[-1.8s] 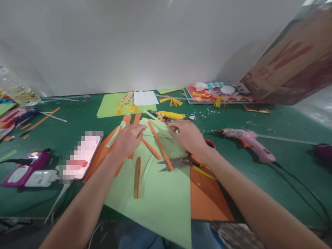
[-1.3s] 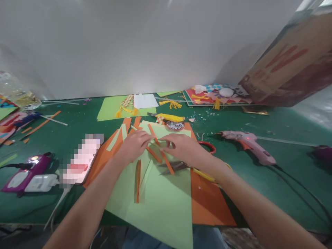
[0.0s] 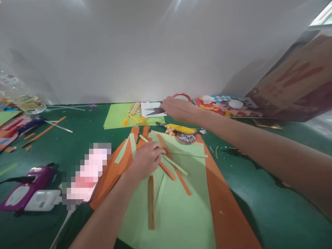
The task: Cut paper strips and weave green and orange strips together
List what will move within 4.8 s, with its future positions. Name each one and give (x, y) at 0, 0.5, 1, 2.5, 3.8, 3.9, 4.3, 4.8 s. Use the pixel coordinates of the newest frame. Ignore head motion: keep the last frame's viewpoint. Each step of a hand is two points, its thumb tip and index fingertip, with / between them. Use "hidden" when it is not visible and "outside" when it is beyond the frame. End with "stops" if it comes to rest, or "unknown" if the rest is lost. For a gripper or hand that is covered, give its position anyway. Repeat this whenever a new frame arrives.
scissors with red and yellow handles: (163, 109) (173, 111) (163, 114) stops
yellow utility knife: (178, 128) (178, 128) hidden (188, 147) (190, 148) (191, 148) (209, 137) (187, 148)
light green paper strip: (164, 156) (164, 156) (165, 155) (186, 172) (169, 167) (169, 166) (164, 160) (166, 156)
light green paper strip: (189, 154) (189, 154) (189, 154) hidden (185, 158) (187, 158) (185, 134) (180, 150)
orange paper strip: (173, 164) (173, 164) (173, 164) (173, 164) (172, 173) (171, 172) (171, 170) (180, 176)
left hand: (160, 152)/(165, 155) (159, 152)/(164, 155) (161, 154)/(166, 154) (182, 163)/(188, 164) (172, 159)/(178, 163) (173, 159)/(175, 163) (167, 152)/(165, 156) (187, 168)/(187, 168)
right hand: (166, 110)/(163, 110) (157, 117)/(156, 118) unknown

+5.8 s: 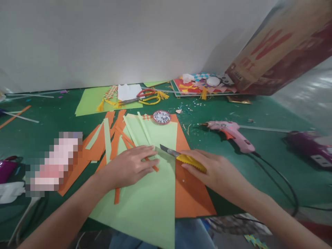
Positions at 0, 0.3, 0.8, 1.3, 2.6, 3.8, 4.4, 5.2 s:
yellow utility knife: (186, 159) (192, 170) (188, 179) (184, 182) (181, 181) (180, 183) (181, 186) (185, 187)
light green paper strip: (147, 133) (147, 133) (148, 135) (149, 134) (149, 137) (149, 137) (150, 139) (144, 135)
left hand: (153, 168)/(159, 162) (154, 168)/(159, 163) (152, 165)/(157, 158) (153, 165)/(157, 159) (155, 160)/(154, 168) (154, 156)/(153, 165) (140, 140)/(141, 149) (147, 151)/(152, 155)
right hand: (185, 162)/(178, 155) (193, 173)/(185, 164) (194, 179)/(185, 175) (189, 186)/(178, 172) (191, 183)/(177, 173) (192, 186)/(175, 175) (193, 190)/(176, 180) (194, 190)/(183, 179)

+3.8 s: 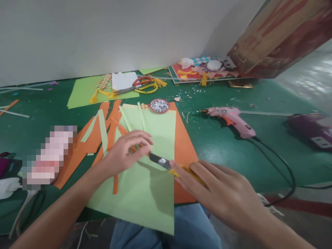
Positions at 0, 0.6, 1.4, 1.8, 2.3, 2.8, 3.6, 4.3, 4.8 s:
yellow utility knife: (177, 171) (179, 174) (183, 174) (180, 169) (170, 158) stops
left hand: (150, 146)/(150, 154) (135, 129)/(136, 140) (143, 141)/(149, 145) (140, 139)/(145, 142) (142, 141)/(143, 143) stops
right hand: (190, 174)/(172, 163) (191, 177)/(174, 168) (192, 177)/(180, 167) (189, 173)/(178, 163) (175, 161)/(167, 152) (174, 162)/(167, 152) (176, 161)/(167, 151) stops

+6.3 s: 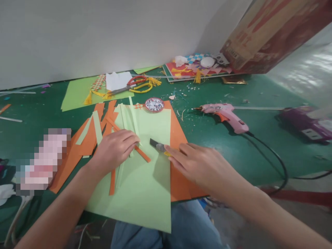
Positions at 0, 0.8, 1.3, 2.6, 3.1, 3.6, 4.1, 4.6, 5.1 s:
yellow utility knife: (169, 153) (166, 157) (168, 156) (164, 158) (164, 158) (164, 156) (171, 138) (155, 127) (155, 127)
right hand: (175, 157)/(167, 148) (172, 160)/(165, 153) (171, 159)/(164, 152) (169, 161)/(162, 151) (170, 162)/(163, 151) (172, 157)/(165, 148) (173, 141)/(168, 131) (146, 141)/(151, 148) (167, 119)/(166, 124)

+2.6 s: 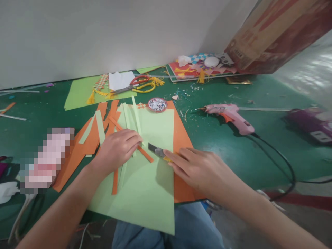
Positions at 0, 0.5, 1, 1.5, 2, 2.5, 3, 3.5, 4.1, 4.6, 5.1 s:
yellow utility knife: (168, 158) (168, 158) (168, 156) (175, 138) (158, 126) (158, 126) (177, 140) (178, 155) (176, 156) (172, 160) (172, 162)
left hand: (141, 141)/(141, 142) (140, 141)/(141, 142) (140, 141)/(141, 142) (139, 141)/(140, 143) (134, 141)/(138, 144) (138, 141)/(139, 145) (145, 143)/(145, 144) (147, 144)/(147, 145) (146, 146)/(148, 145) stops
right hand: (173, 161)/(166, 151) (173, 162)/(166, 151) (176, 157)/(168, 148) (176, 141)/(172, 131) (149, 141)/(154, 148) (171, 119)/(170, 124) (175, 141)/(173, 131) (185, 160)/(169, 153) (182, 162)/(167, 155) (175, 167)/(163, 156) (176, 169)/(163, 157)

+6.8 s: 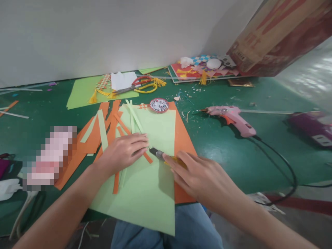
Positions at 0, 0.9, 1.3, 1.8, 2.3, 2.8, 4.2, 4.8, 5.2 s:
yellow utility knife: (172, 159) (171, 158) (170, 156) (172, 159) (177, 169) (176, 166) (176, 161) stops
light green paper strip: (138, 122) (138, 122) (138, 122) (142, 127) (147, 131) stops
left hand: (147, 149)/(149, 147) (148, 149)/(149, 149) (148, 149)/(149, 147) (148, 147)/(146, 133) (150, 150)/(152, 141) (149, 148)/(153, 146) stops
right hand: (178, 168)/(165, 155) (177, 162)/(163, 152) (173, 160)/(162, 149) (178, 165)/(164, 153) (181, 176)/(169, 163) (178, 173)/(168, 161) (180, 168)/(168, 156) stops

